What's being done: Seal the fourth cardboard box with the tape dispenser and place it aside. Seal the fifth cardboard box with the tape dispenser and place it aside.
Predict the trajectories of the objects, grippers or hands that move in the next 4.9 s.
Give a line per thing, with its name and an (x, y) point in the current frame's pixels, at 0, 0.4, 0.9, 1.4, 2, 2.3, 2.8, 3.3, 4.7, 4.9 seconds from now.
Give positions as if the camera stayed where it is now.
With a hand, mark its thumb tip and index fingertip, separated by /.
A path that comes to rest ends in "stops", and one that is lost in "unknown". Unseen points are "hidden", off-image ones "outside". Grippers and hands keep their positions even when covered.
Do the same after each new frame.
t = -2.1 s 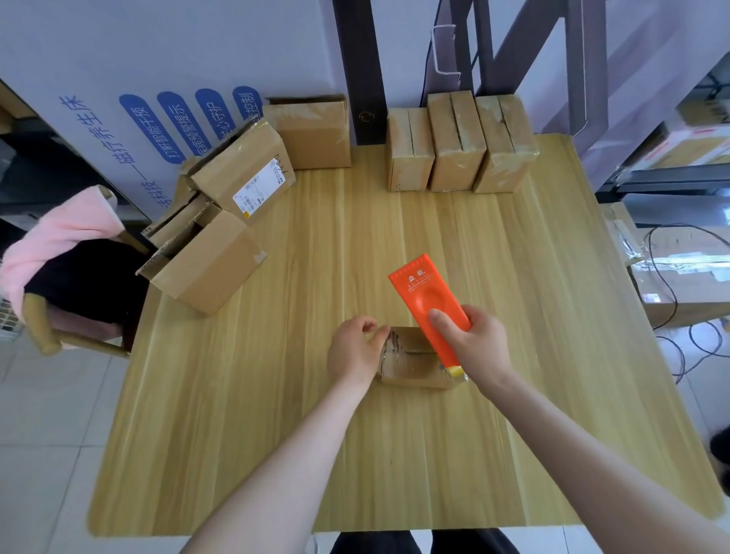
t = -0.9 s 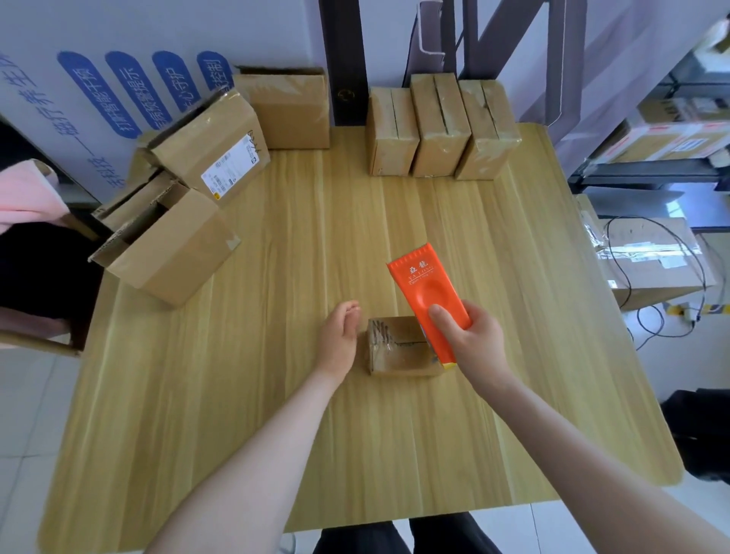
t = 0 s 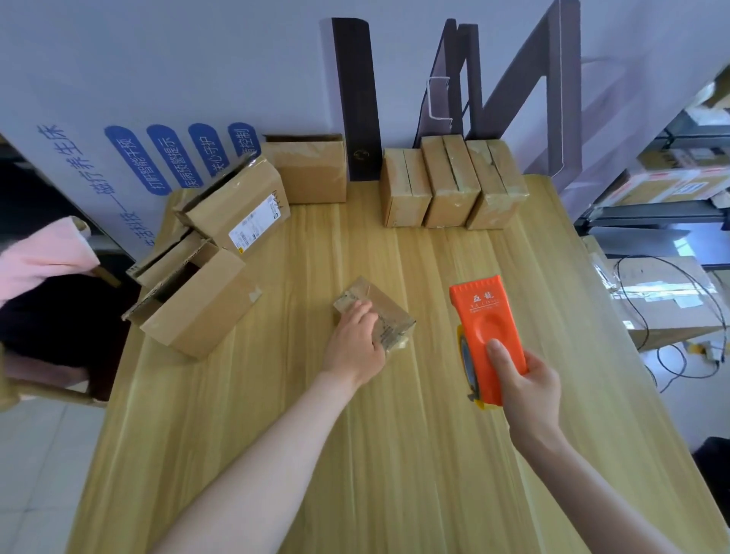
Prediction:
orange tape dispenser: (487, 339) (476, 277) (476, 257) (465, 258) (458, 262) (462, 262) (513, 315) (525, 368) (475, 361) (455, 363)
small cardboard box: (375, 315) (359, 253) (359, 200) (372, 201) (372, 207) stops
cardboard box with white label: (236, 206) (236, 206) (236, 206) (236, 206) (243, 204) (277, 209) (390, 333) (421, 385) (422, 398) (422, 398)
left hand: (369, 337)/(374, 309) (381, 291)/(357, 258) (370, 234)/(360, 196) (376, 236)/(371, 193) (240, 196)/(233, 179) (268, 193)/(281, 182) (385, 320)/(379, 281) (434, 395)/(401, 366) (411, 307)/(401, 303) (381, 306)/(386, 304)
right hand: (490, 340)/(486, 359) (475, 277)/(474, 296) (476, 258)/(472, 267) (463, 262)/(464, 263) (455, 267)/(459, 268) (460, 268)/(458, 275) (516, 319)/(509, 339) (533, 370)/(523, 393) (485, 369)/(500, 370) (456, 363)/(477, 369)

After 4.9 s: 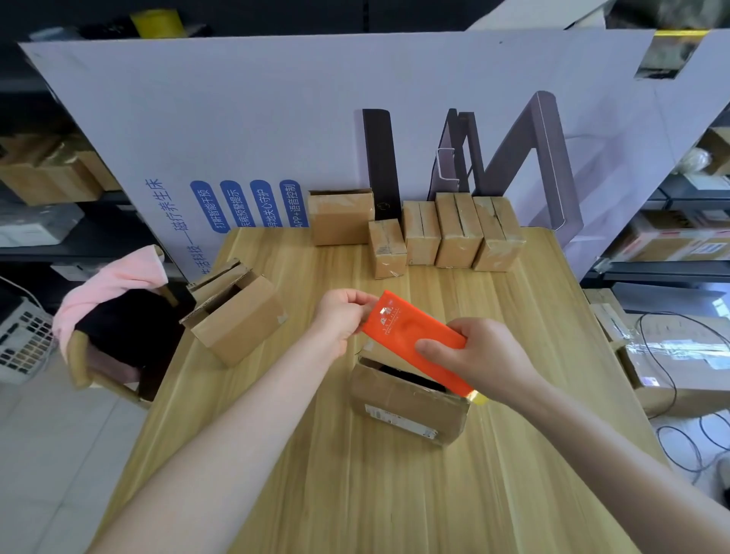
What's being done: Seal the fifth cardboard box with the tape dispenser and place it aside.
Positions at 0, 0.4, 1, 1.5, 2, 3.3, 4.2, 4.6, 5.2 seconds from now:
orange tape dispenser: (419, 345) (461, 370) (449, 378) (438, 378) (435, 377) (445, 379) (530, 420) (515, 409) (512, 405)
cardboard box with white label: (409, 396) (409, 396) (409, 396) (409, 396) (402, 391) (417, 393) (432, 383) (431, 385) (424, 394)
left hand: (374, 310)/(377, 306) (341, 317)/(343, 315) (343, 335)/(343, 342) (338, 346)/(339, 353) (351, 367)/(352, 365) (403, 356)/(406, 360) (412, 347)/(398, 362) (422, 353)/(399, 362) (458, 371)/(436, 382)
right hand: (417, 343)/(438, 354) (455, 369)/(472, 375) (429, 367)/(459, 370) (415, 367)/(448, 368) (415, 365)/(449, 369) (432, 373)/(461, 381) (515, 413)/(542, 421) (497, 389)/(515, 400) (510, 392)/(529, 410)

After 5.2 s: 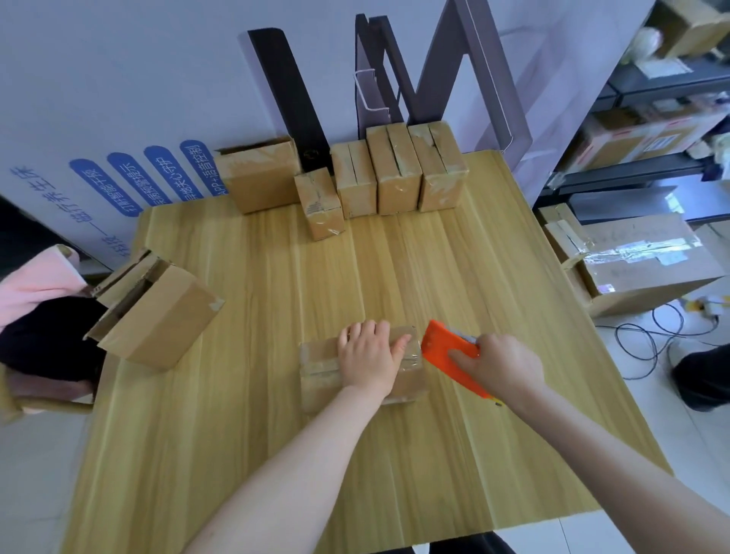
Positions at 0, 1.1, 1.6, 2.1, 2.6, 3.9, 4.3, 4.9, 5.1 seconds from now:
orange tape dispenser: (459, 360) (425, 349) (406, 342) (418, 338) (476, 360) (433, 355) (430, 345) (434, 333) (432, 336)
cardboard box with white label: (362, 370) (342, 430) (342, 430) (342, 430) (342, 430) (353, 419) (359, 413) (375, 411) (377, 408)
left hand: (403, 333)/(384, 345) (361, 305)/(371, 305) (351, 296)/(348, 295) (321, 299)/(322, 287) (317, 333)/(321, 323) (338, 343)/(333, 337) (335, 343)/(342, 348) (332, 345)/(327, 338) (330, 344)/(326, 339)
right hand: (456, 347)/(477, 362) (430, 354)/(439, 359) (413, 345)/(425, 352) (421, 336)/(437, 346) (469, 350)/(492, 358) (415, 343)/(439, 354) (402, 329)/(416, 342) (413, 332)/(416, 349) (416, 321)/(422, 340)

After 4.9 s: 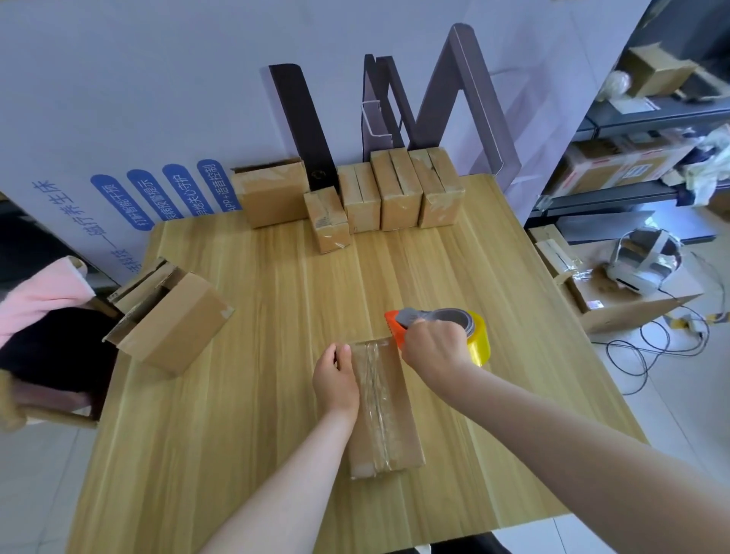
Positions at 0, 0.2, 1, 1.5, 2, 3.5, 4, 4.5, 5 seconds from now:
orange tape dispenser: (439, 332) (437, 336) (434, 331) (414, 309) (418, 310) (418, 312) (416, 313) (473, 291) (424, 337)
cardboard box with white label: (384, 407) (386, 404) (390, 396) (395, 367) (398, 366) (396, 364) (398, 367) (419, 372) (334, 401)
left hand: (342, 346)/(336, 341) (341, 345)/(335, 342) (339, 346)/(344, 347) (358, 365)/(352, 378) (364, 319)/(365, 326) (378, 330)/(377, 324) (361, 336)/(372, 343) (424, 346)/(416, 339) (329, 366)/(316, 352)
right hand: (419, 333)/(422, 348) (421, 322)/(428, 339) (433, 318)/(448, 329) (424, 298)/(419, 329) (428, 302)/(424, 323) (430, 309)/(429, 333) (424, 309)/(424, 333) (492, 284)/(480, 314) (440, 324)/(434, 346)

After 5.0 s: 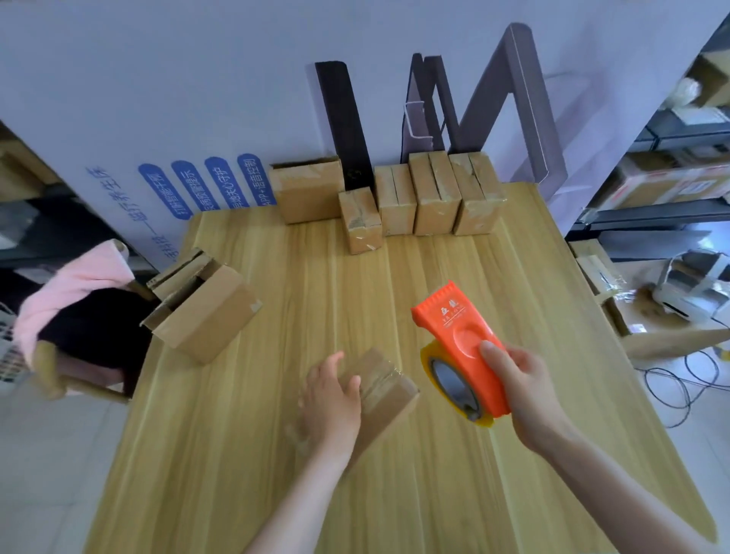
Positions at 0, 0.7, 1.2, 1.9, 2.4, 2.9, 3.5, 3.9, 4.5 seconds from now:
orange tape dispenser: (460, 354) (422, 343) (449, 379) (464, 432) (456, 431) (465, 429) (474, 393) (469, 328) (442, 306)
cardboard box with white label: (359, 409) (355, 418) (355, 418) (355, 418) (359, 414) (360, 412) (386, 430) (421, 420) (408, 354)
left hand: (355, 372)/(342, 356) (380, 295)/(373, 303) (361, 303)/(359, 308) (375, 337)/(376, 339) (377, 346)/(370, 337) (377, 345)/(370, 340) (378, 359)/(371, 352) (386, 365)/(371, 375) (402, 344)/(390, 320)
right hand: (479, 343)/(470, 365) (423, 339)/(430, 352) (449, 373)/(464, 393) (463, 427)/(478, 447) (457, 428)/(471, 446) (465, 426)/(482, 440) (450, 377)/(462, 384) (472, 326)/(483, 352) (452, 297)/(444, 320)

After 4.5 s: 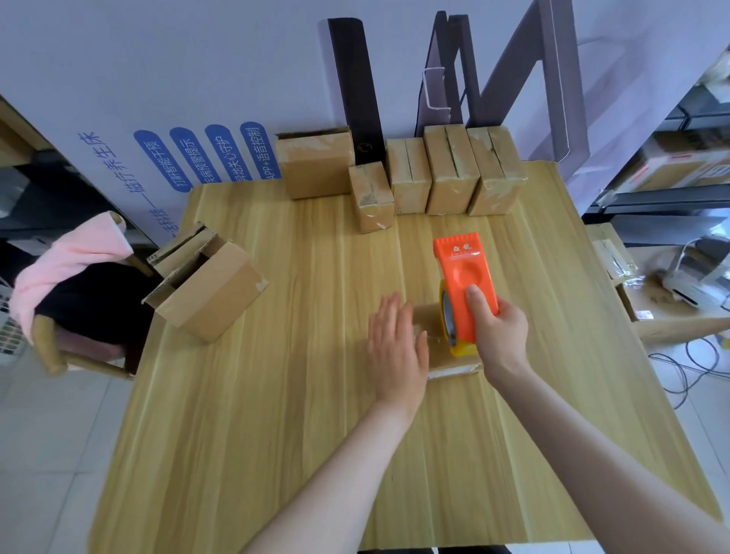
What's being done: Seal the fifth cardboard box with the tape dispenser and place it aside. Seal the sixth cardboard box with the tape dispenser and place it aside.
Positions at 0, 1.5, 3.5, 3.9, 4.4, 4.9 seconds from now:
orange tape dispenser: (465, 291) (464, 298) hidden (465, 209) (464, 222) (473, 223)
cardboard box with white label: (431, 342) (373, 306) hidden (328, 195) (336, 176) (338, 171)
plain medium cardboard box: (316, 163) (316, 163) hidden (347, 295) (347, 277) (347, 277)
left hand: (419, 330)/(406, 304) (418, 369)/(408, 322) unknown

